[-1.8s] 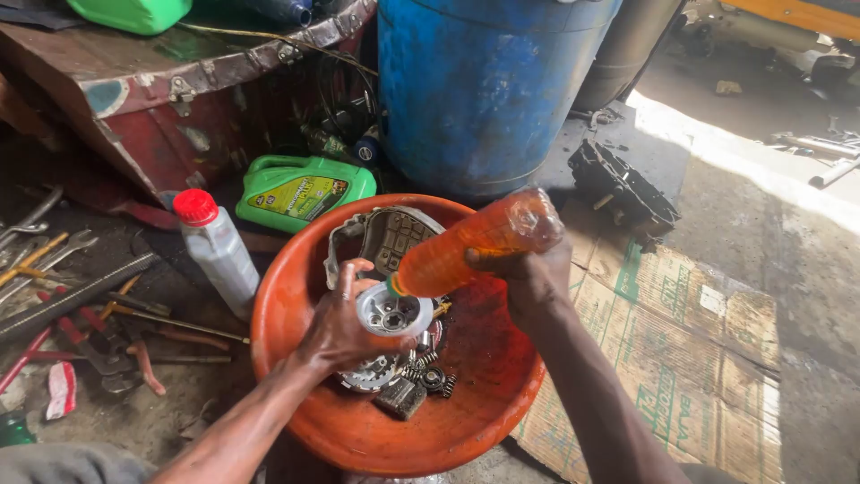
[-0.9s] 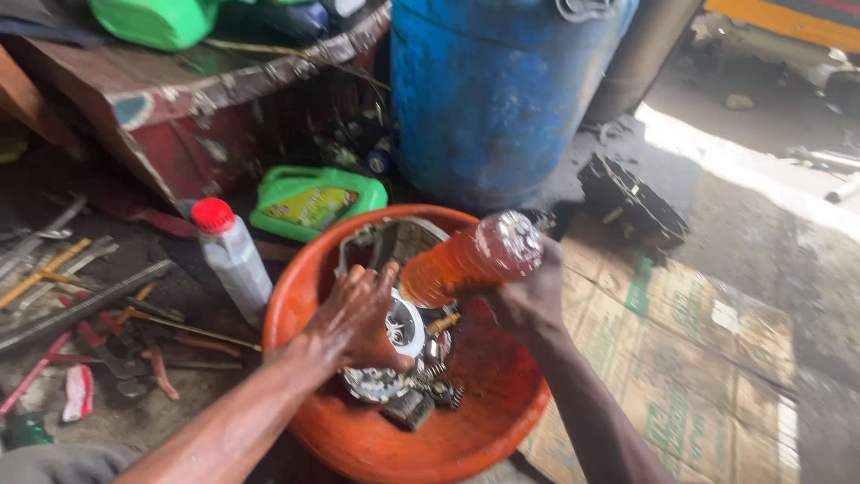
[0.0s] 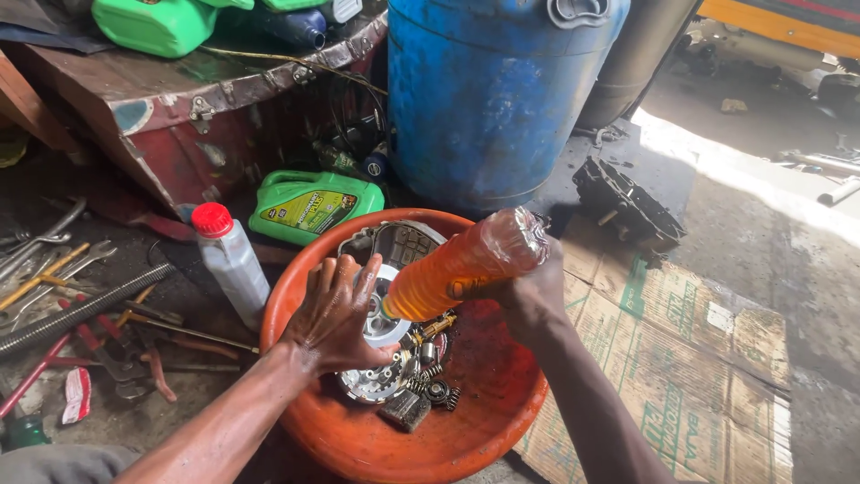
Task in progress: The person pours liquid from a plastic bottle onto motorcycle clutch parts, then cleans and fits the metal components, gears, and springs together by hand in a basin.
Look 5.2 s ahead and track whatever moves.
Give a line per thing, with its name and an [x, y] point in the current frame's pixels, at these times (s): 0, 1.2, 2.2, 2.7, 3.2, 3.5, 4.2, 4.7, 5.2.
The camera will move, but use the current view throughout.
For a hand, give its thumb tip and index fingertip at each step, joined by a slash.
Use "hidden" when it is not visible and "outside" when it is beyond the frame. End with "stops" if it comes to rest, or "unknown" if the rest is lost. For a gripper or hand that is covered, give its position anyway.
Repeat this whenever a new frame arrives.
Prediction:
plastic bottle of orange liquid: [465, 265] [481, 253] [476, 244] [470, 252] [466, 256] [476, 249] [477, 243] [487, 244] [485, 247]
ribbed metal clutch hub: [384, 309] [391, 319] [381, 312] [383, 322] [383, 328] [387, 323] [377, 310] stops
left hand: [390, 351]/[372, 251] [356, 290]/[399, 288] [376, 271]/[394, 273] [380, 277]/[399, 294] [377, 280]/[398, 311] [373, 278]/[399, 310] [383, 264]/[368, 280] [379, 267]/[377, 302] [377, 265]/[384, 306]
right hand: [452, 290]/[473, 235] [474, 269]/[498, 217] [468, 253]/[496, 210] [461, 273]/[484, 218] [458, 280]/[477, 229] [467, 271]/[490, 219] [467, 262]/[484, 213] [478, 265]/[494, 217] [479, 264]/[499, 214]

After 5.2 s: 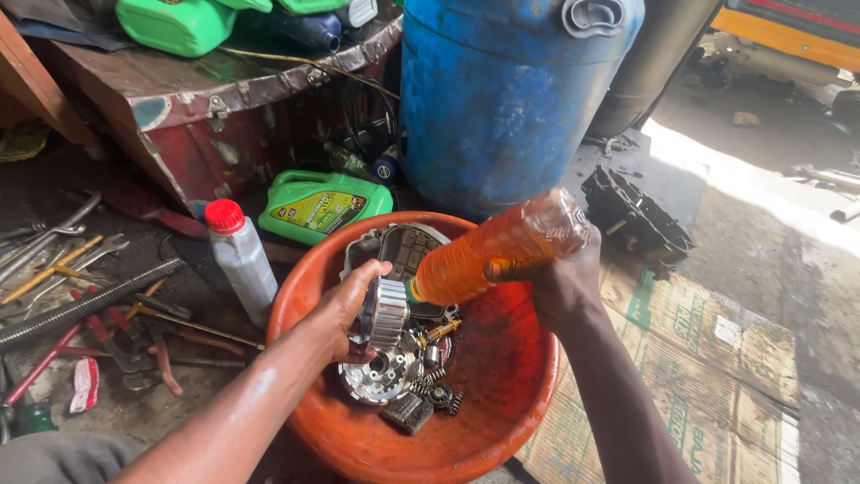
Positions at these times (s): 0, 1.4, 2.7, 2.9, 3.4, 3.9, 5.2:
plastic bottle of orange liquid: [497, 249] [491, 247] [493, 247] [487, 246] [498, 240] [501, 250] [527, 250]
ribbed metal clutch hub: [383, 313] [384, 309] [378, 308] [379, 305] [371, 295] [390, 305] [382, 308]
left hand: [388, 263]/[393, 304] [381, 260]/[380, 294] [363, 257]/[376, 298] [365, 253]/[381, 295] [336, 277]/[378, 287] [347, 288]/[389, 276] [336, 283]/[375, 250]
right hand: [491, 265]/[512, 216] [479, 269]/[498, 222] [484, 269]/[501, 221] [476, 268]/[495, 219] [501, 247]/[527, 205] [513, 264]/[526, 212] [545, 257]/[555, 212]

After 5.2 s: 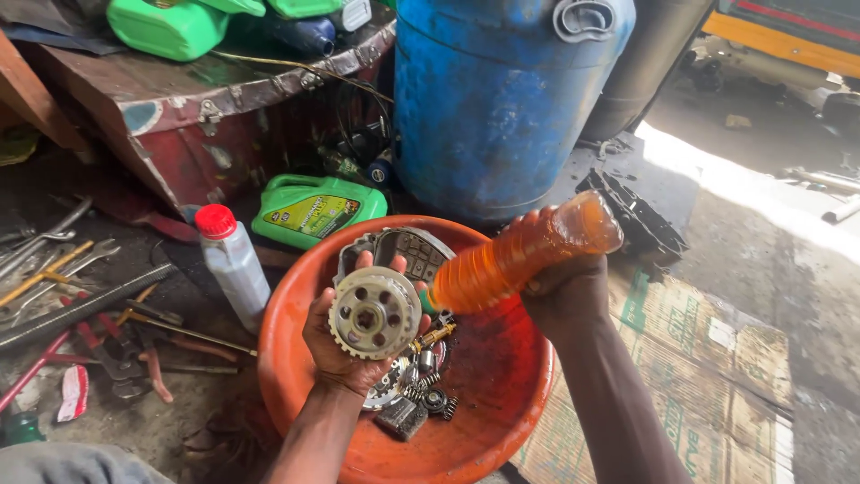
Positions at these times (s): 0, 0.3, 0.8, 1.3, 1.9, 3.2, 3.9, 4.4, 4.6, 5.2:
ribbed metal clutch hub: [374, 313] [385, 328] [397, 328] [400, 328] [405, 323] [409, 321] [412, 331] [423, 344] [427, 344] [429, 349]
left hand: [326, 288]/[366, 254] [360, 294]/[410, 280] [394, 305]/[423, 286] [395, 280]/[419, 287] [413, 280]/[414, 297] [377, 294]/[418, 305] [409, 299]/[433, 308] [430, 316]/[427, 325] [414, 310]/[422, 323] [432, 320]/[431, 339]
right hand: [538, 261]/[548, 216] [542, 250]/[552, 211] [531, 266]/[540, 209] [529, 266]/[537, 211] [536, 248]/[545, 219] [541, 266]/[552, 205] [531, 276]/[540, 213] stops

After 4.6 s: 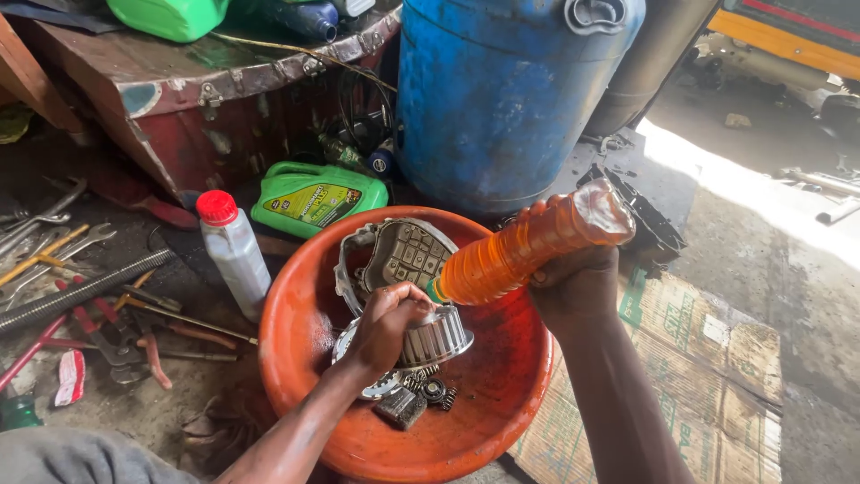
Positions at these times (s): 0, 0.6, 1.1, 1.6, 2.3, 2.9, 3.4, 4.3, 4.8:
ribbed metal clutch hub: [434, 333] [437, 338] [442, 334] [438, 320] [441, 316] [443, 326] [439, 323] [435, 326] [434, 345]
left hand: [422, 300]/[429, 313] [440, 310]/[439, 328] [421, 306]/[428, 318] [425, 282]/[428, 301] [422, 289]/[439, 276] [434, 299]/[440, 294] [432, 285]/[434, 277] [430, 310]/[435, 288] [446, 325]/[441, 303]
right hand: [546, 270]/[558, 205] [545, 270]/[558, 207] [549, 259]/[561, 207] [562, 244]/[577, 196] [565, 236]/[582, 191] [573, 209]/[568, 197] [546, 256]/[553, 204] [559, 246]/[569, 200] [559, 254]/[570, 205]

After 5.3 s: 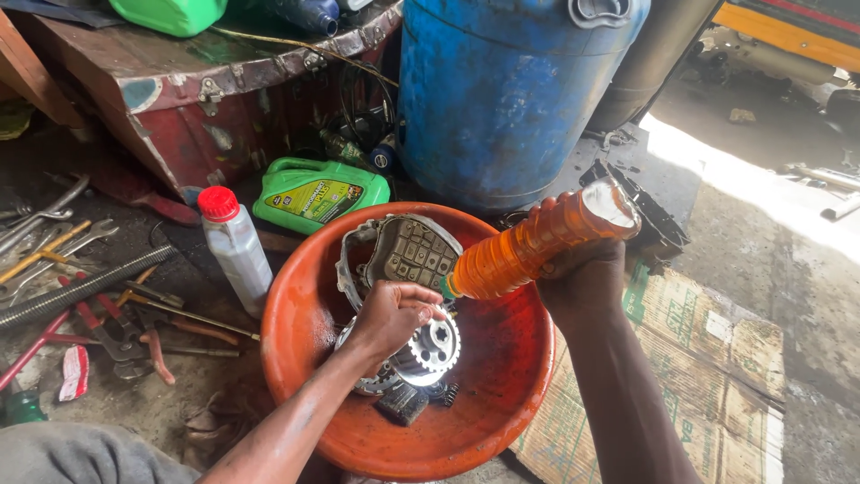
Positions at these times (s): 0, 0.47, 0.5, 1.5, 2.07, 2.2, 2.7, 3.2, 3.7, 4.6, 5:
plastic bottle of orange liquid: [540, 242] [538, 244] [538, 244] [549, 229] [540, 240] [560, 238] [618, 239] [678, 268] [657, 268] [601, 263] [565, 284]
ribbed metal clutch hub: [425, 347] [415, 348] [415, 347] [423, 287] [446, 275] [435, 283] [472, 267] [576, 250] [578, 298] [585, 335] [585, 335]
round metal clutch pressure plate: [371, 363] [371, 363] [371, 363] [371, 363] [371, 363] [371, 363] [371, 363] [371, 363] [371, 363] [371, 363] [511, 320]
left hand: [431, 311]/[442, 298] [425, 335]/[444, 286] [426, 335]/[444, 286] [380, 305]/[436, 231] [409, 286]/[432, 219] [412, 296]/[431, 231] [419, 272]/[455, 230] [548, 267]/[551, 222] [558, 291]/[547, 276] [480, 310]/[479, 298] [448, 336]/[472, 302]
right hand: [553, 257]/[567, 200] [552, 254]/[564, 203] [553, 254]/[566, 202] [566, 237]/[587, 198] [569, 240]/[563, 211] [591, 234]/[598, 217] [646, 240]/[612, 234] [702, 282]/[661, 274] [675, 288]/[644, 269] [638, 247]/[625, 241] [574, 290]/[595, 255]

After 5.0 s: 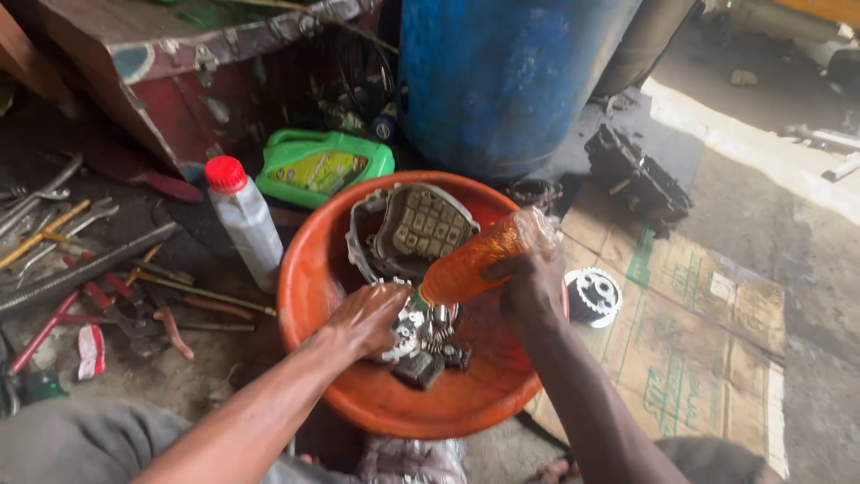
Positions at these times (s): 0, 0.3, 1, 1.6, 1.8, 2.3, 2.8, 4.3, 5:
plastic bottle of orange liquid: [489, 258] [475, 245] [386, 251] [386, 253] [376, 261] [404, 252] [410, 245] [414, 239] [418, 243]
round metal clutch pressure plate: [398, 327] [351, 324] [285, 346] [289, 346] [291, 340] [282, 340] [273, 343] [243, 334] [265, 349]
left hand: [380, 325]/[403, 285] [360, 312]/[361, 276] [295, 279]/[347, 295] [317, 271]/[353, 290] [309, 270]/[344, 285] [306, 266]/[334, 302] [287, 268]/[335, 297] [226, 270]/[310, 284] [274, 282]/[326, 290]
right hand: [498, 263]/[517, 223] [497, 252]/[500, 204] [407, 266]/[412, 204] [427, 216]/[422, 199] [398, 270]/[399, 208] [426, 250]/[432, 202] [429, 261]/[433, 194] [436, 240]/[443, 187] [435, 245]/[443, 191]

